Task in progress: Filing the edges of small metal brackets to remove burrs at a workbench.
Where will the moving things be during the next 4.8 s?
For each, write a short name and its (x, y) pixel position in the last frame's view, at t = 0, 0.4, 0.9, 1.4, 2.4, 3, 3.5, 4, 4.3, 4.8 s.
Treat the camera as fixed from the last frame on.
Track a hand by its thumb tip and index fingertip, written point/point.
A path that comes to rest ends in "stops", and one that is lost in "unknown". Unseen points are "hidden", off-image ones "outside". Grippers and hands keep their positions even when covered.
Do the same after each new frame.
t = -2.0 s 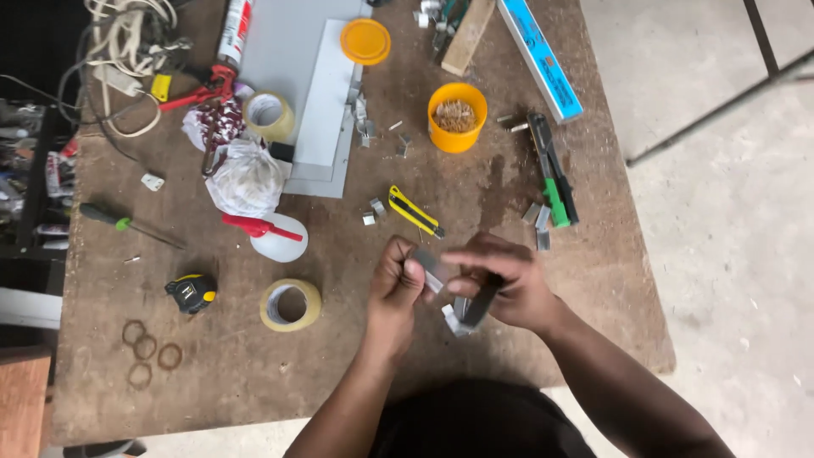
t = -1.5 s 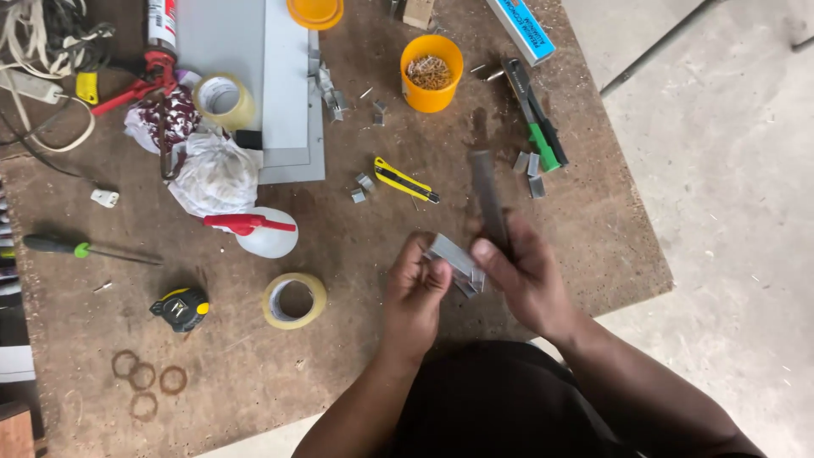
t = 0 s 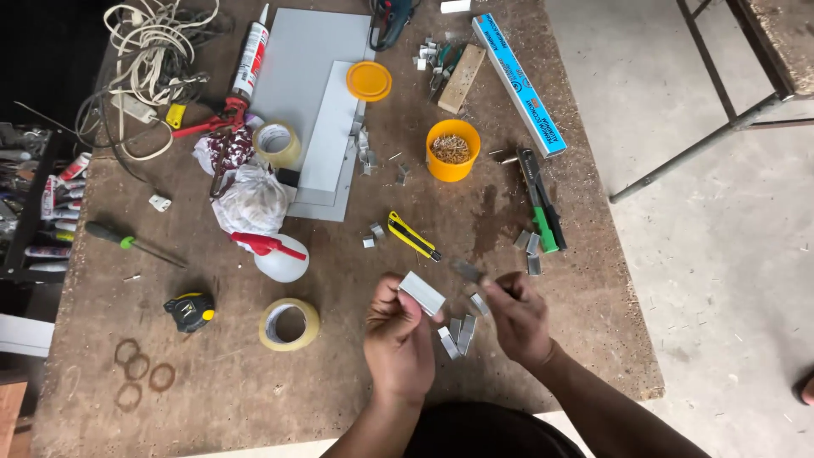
flat metal hand file: (481, 279) (460, 308) (481, 298) (486, 284) (464, 293) (459, 297) (485, 305) (420, 279) (418, 275) (473, 333)
small aluminium angle bracket: (421, 293) (434, 292) (421, 296) (415, 296) (408, 294) (391, 314) (440, 334) (419, 326) (426, 345) (440, 354)
left hand: (403, 290)/(419, 297) (435, 294)/(428, 313) (408, 295)/(409, 320) (405, 294)/(400, 318) (406, 296)/(393, 317) (371, 320)/(379, 324) (429, 334)/(436, 336) (411, 331)/(423, 344) (420, 347)/(432, 356) (437, 361)/(440, 375)
right hand: (488, 296)/(482, 286) (464, 309)/(465, 310) (487, 298)/(508, 308) (492, 289)/(485, 287) (469, 294)/(468, 295) (466, 309)/(456, 305) (453, 335)/(455, 340) (455, 305)/(429, 286) (448, 304)/(423, 278) (446, 365)/(434, 335)

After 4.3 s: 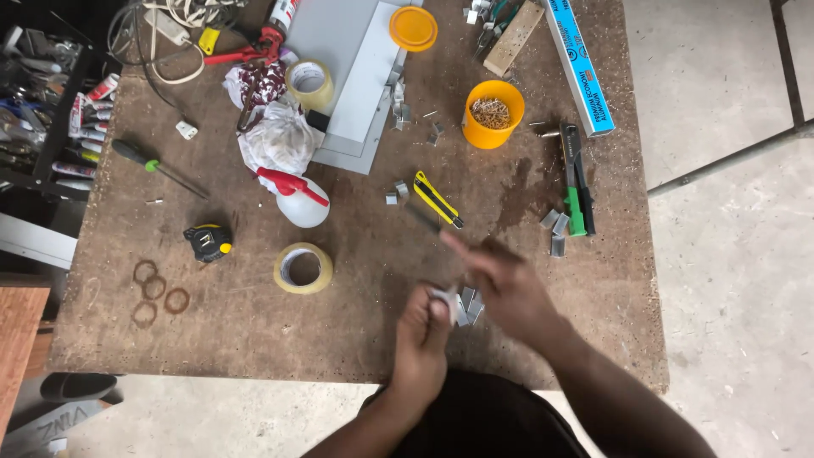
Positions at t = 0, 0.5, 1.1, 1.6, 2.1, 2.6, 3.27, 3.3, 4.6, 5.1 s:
flat metal hand file: (443, 233) (496, 295) (512, 293) (464, 262) (472, 269) (466, 290) (484, 249) (496, 252) (517, 229) (576, 233)
small aluminium angle bracket: (444, 303) (458, 312) (431, 276) (403, 279) (421, 259) (440, 263) (425, 264) (425, 262) (428, 282) (454, 312)
left hand: (438, 303)/(447, 315) (455, 318)/(454, 333) (407, 279)/(420, 288) (380, 280)/(393, 283) (384, 258)/(405, 268) (413, 255)/(430, 274) (404, 254)/(419, 271) (401, 253)/(415, 269) (423, 277)/(423, 276) (444, 310)/(439, 303)
right hand: (469, 266)/(448, 236) (465, 322)/(456, 292) (450, 303)/(454, 299) (481, 275)/(479, 265) (476, 267)/(473, 266) (473, 289)/(475, 286) (501, 265)/(502, 267) (509, 258)/(504, 254) (507, 248)/(516, 228) (551, 246)/(567, 249)

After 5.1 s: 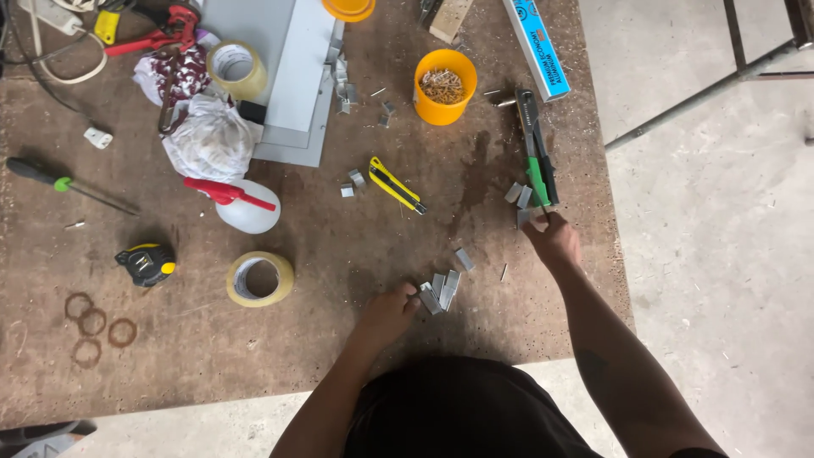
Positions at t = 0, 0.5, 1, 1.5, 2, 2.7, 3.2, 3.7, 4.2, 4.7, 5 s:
flat metal hand file: (543, 206) (501, 269) (484, 280) (441, 263) (447, 289) (435, 244) (441, 267) (424, 296) (460, 266) (452, 245) (458, 260)
small aluminium angle bracket: (524, 218) (471, 260) (409, 280) (414, 308) (407, 305) (412, 295) (419, 280) (404, 294) (398, 289) (371, 310) (377, 289)
left hand: (418, 301)/(413, 293) (439, 261)/(471, 271) (380, 262)/(395, 271) (388, 288)/(400, 293) (375, 280)/(388, 288) (358, 268)/(367, 274) (390, 257)/(387, 267) (391, 281)/(379, 284) (373, 255)/(381, 264) (349, 266)/(360, 269) (363, 248)/(369, 246)
right hand: (519, 222)/(535, 222) (469, 261)/(473, 265) (451, 284)/(449, 265) (439, 297)/(431, 288) (457, 294)/(455, 287) (454, 255)/(447, 240) (449, 256)/(446, 256) (446, 279)/(442, 283) (471, 265)/(467, 275) (465, 260)/(462, 245) (472, 262)/(468, 256)

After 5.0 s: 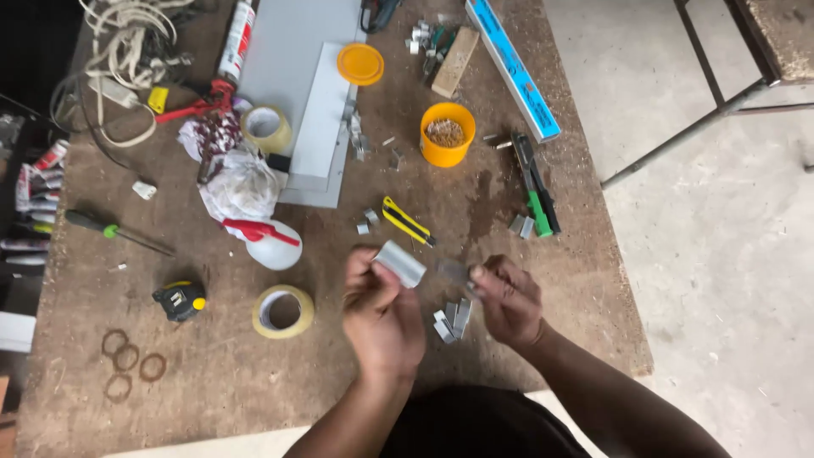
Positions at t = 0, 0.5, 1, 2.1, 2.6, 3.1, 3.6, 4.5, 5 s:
flat metal hand file: (467, 276) (408, 240) (460, 256) (440, 268) (521, 226) (466, 269) (450, 263) (543, 212) (535, 211)
small aluminium angle bracket: (399, 263) (414, 280) (427, 295) (440, 315) (454, 264) (425, 275) (400, 280) (430, 313) (449, 329)
left hand: (382, 263)/(386, 262) (443, 299)/(448, 313) (415, 300)/(424, 292) (434, 308)/(429, 330) (447, 320)/(441, 286) (398, 280)/(397, 283) (374, 287)/(374, 283) (424, 313)/(422, 313) (415, 314)/(411, 309)
right hand: (480, 279)/(475, 271) (437, 261)/(415, 234) (435, 292)/(448, 302) (446, 312)/(437, 299) (473, 263)/(478, 282) (464, 304)/(454, 295) (467, 276)/(460, 266) (541, 238)/(543, 244) (518, 233)/(530, 244)

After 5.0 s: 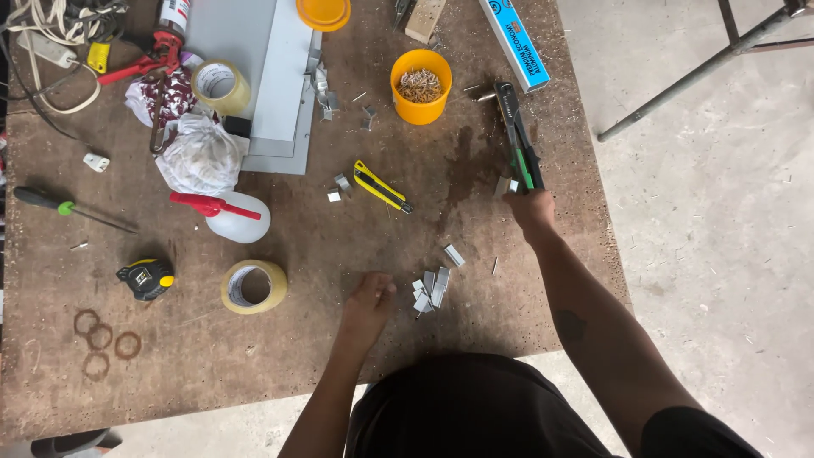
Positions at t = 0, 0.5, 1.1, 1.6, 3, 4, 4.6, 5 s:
flat metal hand file: (521, 172) (468, 228) (445, 263) (451, 223) (440, 257) (416, 259) (414, 254) (403, 272)
small aluminium angle bracket: (513, 187) (454, 236) (411, 294) (394, 285) (382, 273) (356, 280) (329, 290) (336, 279)
left hand: (392, 286)/(388, 280) (431, 254)/(451, 251) (407, 273)/(408, 270) (399, 273)/(411, 275) (357, 268)/(366, 272) (354, 267)/(349, 271) (325, 272)/(346, 282) (332, 265)/(353, 272)
right hand: (503, 196)/(515, 208) (450, 247)/(463, 265) (440, 272)/(437, 226) (437, 273)/(441, 282) (452, 256)/(446, 258) (425, 256)/(422, 253) (436, 260)/(423, 250) (431, 270)/(425, 269)

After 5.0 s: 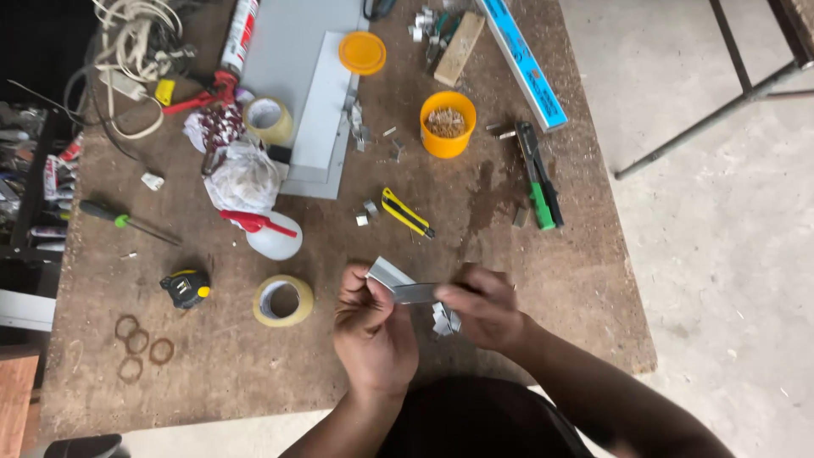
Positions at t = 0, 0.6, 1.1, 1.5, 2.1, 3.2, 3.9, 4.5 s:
flat metal hand file: (430, 293) (459, 263) (447, 281) (404, 260) (456, 283) (486, 268) (458, 271) (442, 300)
small aluminium angle bracket: (390, 276) (427, 303) (397, 291) (417, 301) (424, 322) (405, 323) (395, 290) (389, 290)
left hand: (369, 279)/(387, 288) (415, 305)/(423, 311) (381, 288)/(390, 293) (416, 305)/(424, 319) (409, 324)/(425, 335) (390, 316)/(397, 341) (384, 300)/(404, 296) (376, 295)/(388, 297)
right hand: (456, 292)/(451, 291) (440, 305)/(444, 311) (479, 329)/(465, 290) (447, 292)/(420, 260) (429, 326)/(431, 327) (477, 287)/(482, 246) (447, 312)/(444, 272) (461, 307)/(467, 322)

